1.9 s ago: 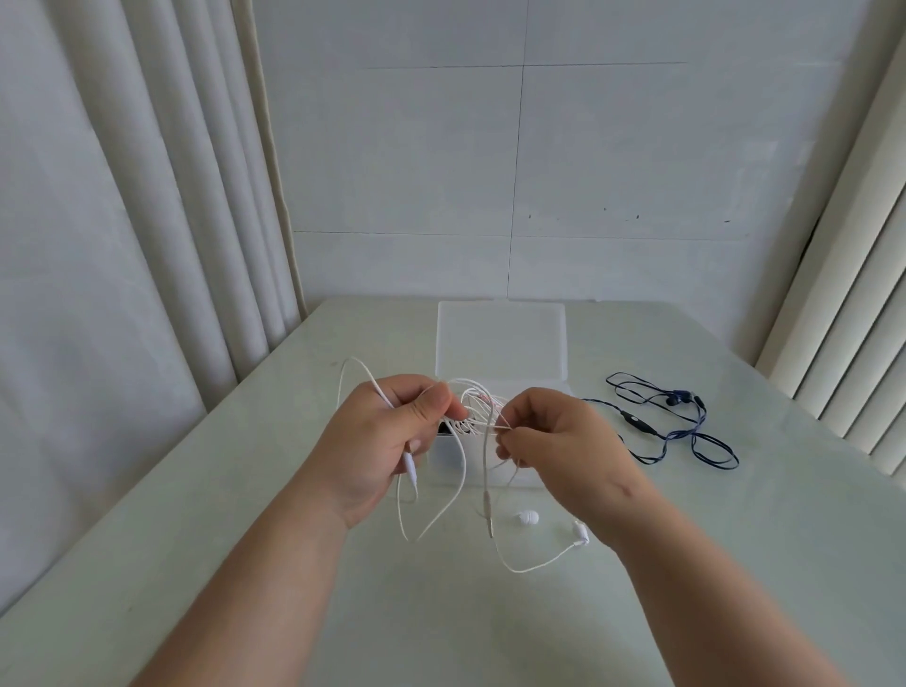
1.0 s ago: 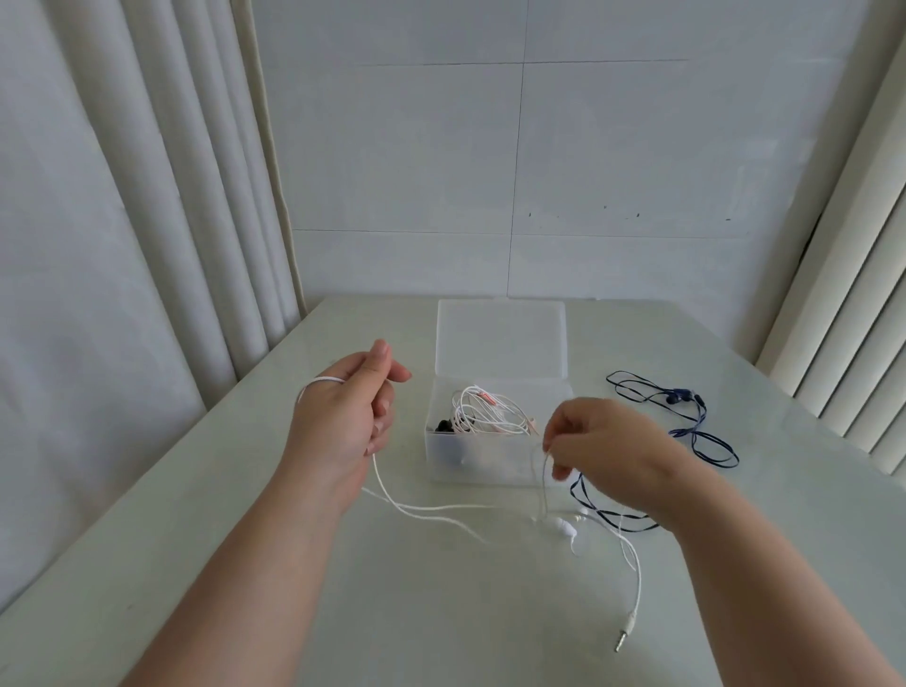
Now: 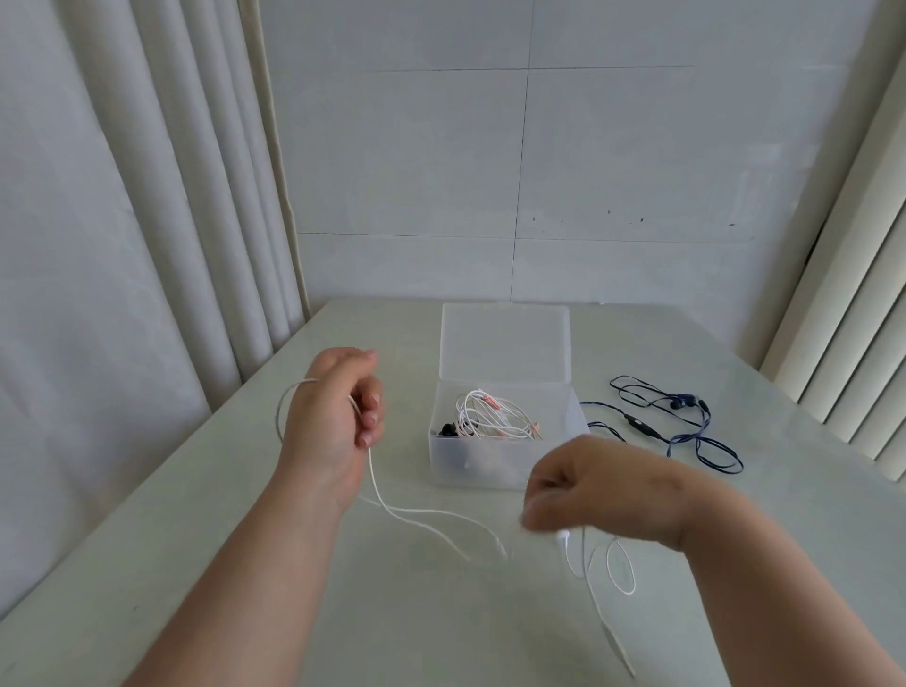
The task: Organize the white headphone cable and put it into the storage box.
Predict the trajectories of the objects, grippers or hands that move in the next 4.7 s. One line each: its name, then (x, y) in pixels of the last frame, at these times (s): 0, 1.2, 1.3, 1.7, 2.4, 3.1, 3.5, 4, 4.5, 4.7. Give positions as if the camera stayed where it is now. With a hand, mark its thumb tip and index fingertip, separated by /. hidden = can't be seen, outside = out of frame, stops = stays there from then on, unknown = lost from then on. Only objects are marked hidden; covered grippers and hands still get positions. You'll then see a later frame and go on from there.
white earphone cable: (488, 531) (550, 423) (538, 426) (536, 435) (524, 389) (522, 367) (504, 361) (476, 402) (491, 400) (481, 397)
left hand: (373, 355)/(366, 365) (384, 385)/(403, 388) (385, 396)/(408, 425) (439, 387)/(426, 407) (447, 390)/(464, 412) (423, 386)/(428, 422) (445, 400)/(459, 398) (463, 394)/(469, 381) (392, 360)/(394, 363) (366, 337)/(371, 365)
right hand: (519, 517)/(541, 519) (655, 345)/(644, 379) (630, 346)/(625, 380) (582, 355)/(574, 398) (585, 360)/(589, 401) (576, 403)/(600, 428) (569, 410)/(559, 427) (477, 414)/(470, 410) (506, 415)/(512, 447) (495, 417)/(492, 438)

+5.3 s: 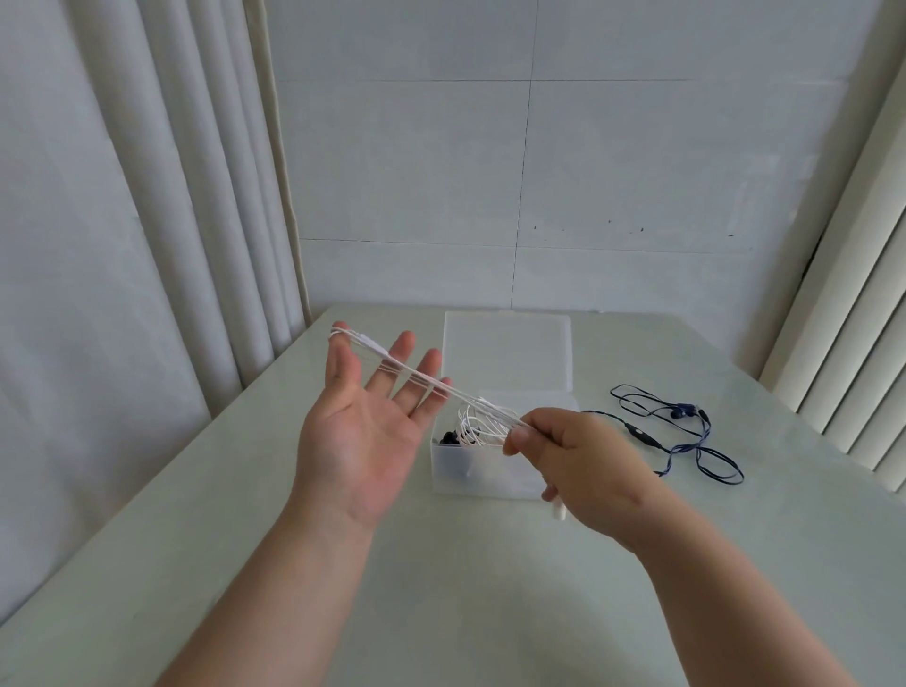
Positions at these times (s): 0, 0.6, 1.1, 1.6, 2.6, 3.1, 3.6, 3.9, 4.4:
white earphone cable: (446, 390) (454, 454) (481, 463) (503, 414) (512, 381) (491, 419) (488, 424) (493, 420) (493, 427)
left hand: (357, 338)/(364, 316) (399, 360)/(424, 392) (469, 397)/(474, 449) (473, 420)/(465, 394) (454, 377)/(475, 363) (457, 415)/(468, 410) (448, 421)/(466, 418) (457, 407)/(476, 405) (490, 439)/(472, 460)
right hand: (516, 428)/(507, 456) (509, 443)/(504, 473) (505, 420)/(494, 383) (548, 393)/(532, 405) (559, 342)/(564, 382) (514, 405)/(529, 418) (521, 426)/(525, 424) (521, 415)/(530, 429) (528, 427)/(517, 437)

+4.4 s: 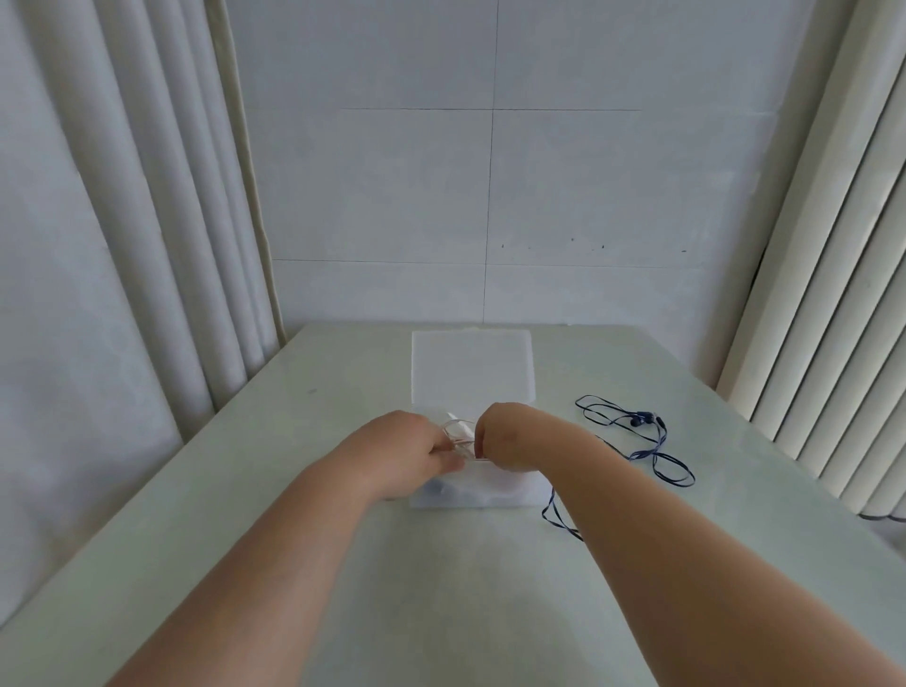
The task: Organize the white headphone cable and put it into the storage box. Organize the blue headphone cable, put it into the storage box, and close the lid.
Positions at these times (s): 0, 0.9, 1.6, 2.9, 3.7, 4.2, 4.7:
blue earphone cable: (634, 446) (628, 450) (586, 488) (442, 504) (416, 451) (427, 471) (468, 513)
left hand: (457, 454)/(441, 474) (450, 445)/(455, 433) (451, 495)/(478, 477) (335, 394)/(350, 406) (195, 403)/(206, 383) (217, 404)/(214, 389) (362, 455)/(383, 419)
right hand: (495, 440)/(485, 451) (566, 460)/(564, 468) (447, 496)/(450, 495) (489, 492)/(475, 485) (526, 465)/(539, 475) (600, 438)/(612, 468) (522, 466)/(543, 484)

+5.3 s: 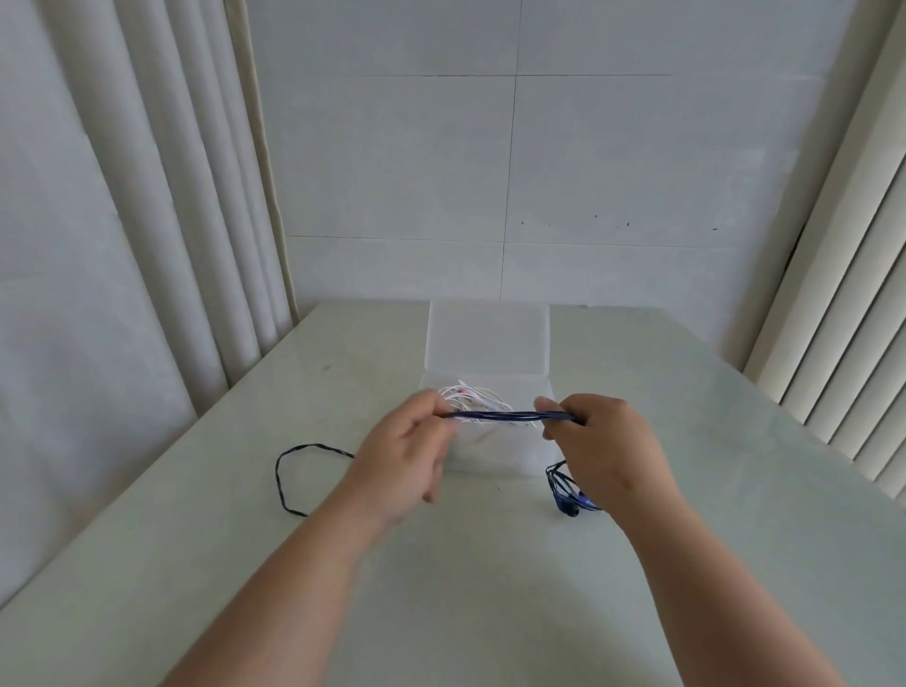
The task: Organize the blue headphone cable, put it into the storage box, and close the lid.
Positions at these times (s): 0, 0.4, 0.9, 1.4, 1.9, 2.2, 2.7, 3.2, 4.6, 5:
blue earphone cable: (503, 416) (468, 409) (447, 405) (451, 413) (444, 427) (446, 381) (477, 423) (470, 411) (502, 422) (493, 411)
left hand: (448, 422)/(445, 440) (364, 396)/(356, 407) (340, 392)/(327, 403) (353, 396)/(343, 409) (362, 385)/(361, 399) (388, 355)/(399, 373) (455, 386)/(470, 383) (407, 352)/(424, 348) (484, 472)/(491, 388) (476, 417)/(469, 439)
right hand: (544, 398)/(555, 439) (547, 442)/(564, 468) (550, 425)/(577, 465) (551, 413)/(591, 444) (545, 444)/(565, 445) (558, 406)/(561, 442) (528, 426)/(526, 446) (482, 446)/(490, 462) (511, 419)/(487, 412) (512, 424)/(498, 389)

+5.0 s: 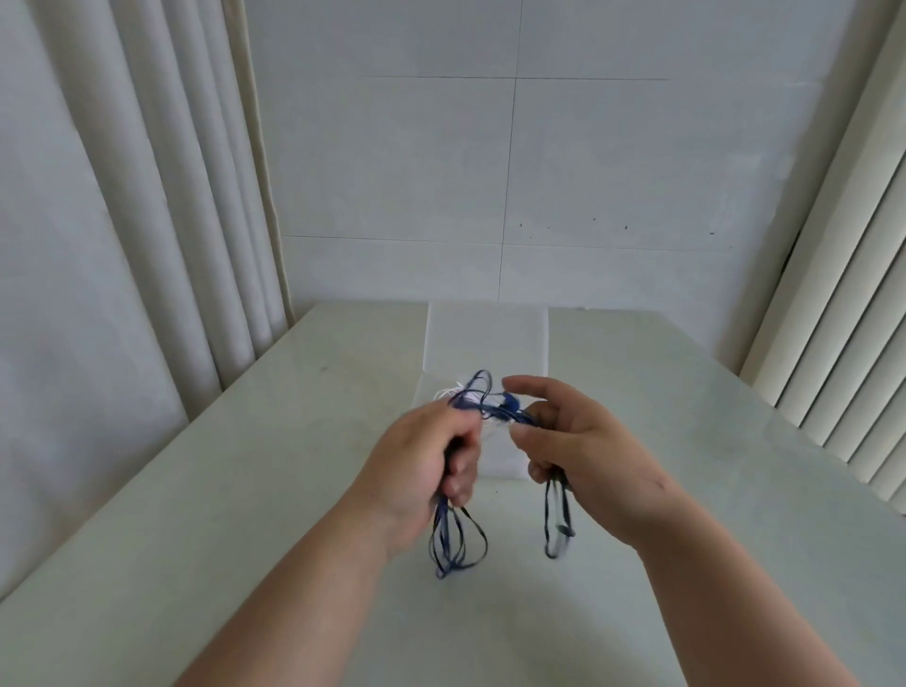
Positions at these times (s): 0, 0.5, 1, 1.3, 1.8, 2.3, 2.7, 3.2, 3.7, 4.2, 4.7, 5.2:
blue earphone cable: (493, 414) (453, 435) (457, 434) (457, 418) (468, 400) (473, 383) (470, 373) (469, 414) (466, 416) (468, 419) (486, 452) (474, 463)
clear plastic box with hinged lid: (487, 399) (487, 399) (487, 399) (487, 399) (487, 399) (487, 399) (487, 399) (487, 399) (487, 399) (491, 400) (486, 430) (480, 450)
left hand: (476, 419)/(469, 443) (450, 383)/(458, 414) (446, 372)/(455, 407) (424, 373)/(439, 395) (410, 382)/(427, 393) (424, 375)/(437, 383) (443, 375)/(429, 400) (440, 374)/(432, 409) (432, 398)/(438, 401) (432, 402)/(437, 397) (463, 442)/(431, 451) (420, 409)/(396, 371)
right hand: (512, 427)/(498, 391) (445, 510)/(446, 452) (453, 502)/(443, 513) (504, 456)/(495, 477) (517, 415)/(515, 443) (523, 374)/(532, 413) (505, 349)/(500, 383) (515, 407)/(491, 412) (525, 407)/(503, 415) (549, 407)/(526, 400) (553, 442)/(530, 431) (538, 423)/(535, 382)

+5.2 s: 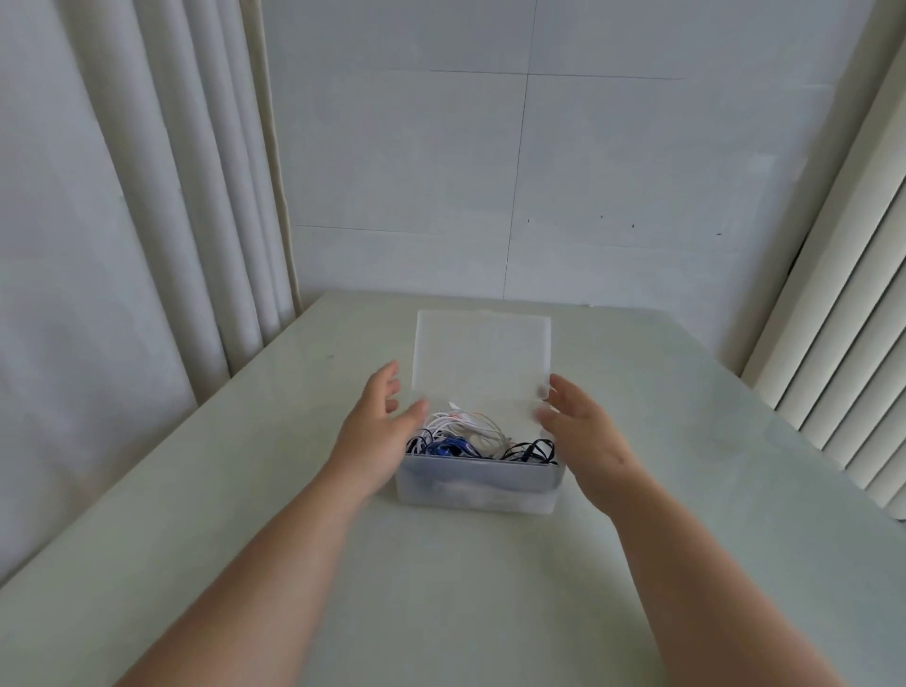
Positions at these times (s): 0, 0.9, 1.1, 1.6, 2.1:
clear plastic box with hinged lid: (480, 436) (471, 456) stops
left hand: (423, 398)/(401, 361) (402, 430)/(405, 400) (425, 428)/(411, 387) (429, 418)/(402, 371) (425, 415)/(433, 375)
right hand: (537, 415)/(535, 376) (540, 431)/(529, 403) (535, 425)/(531, 394) (517, 438)/(521, 394) (514, 430)/(515, 386)

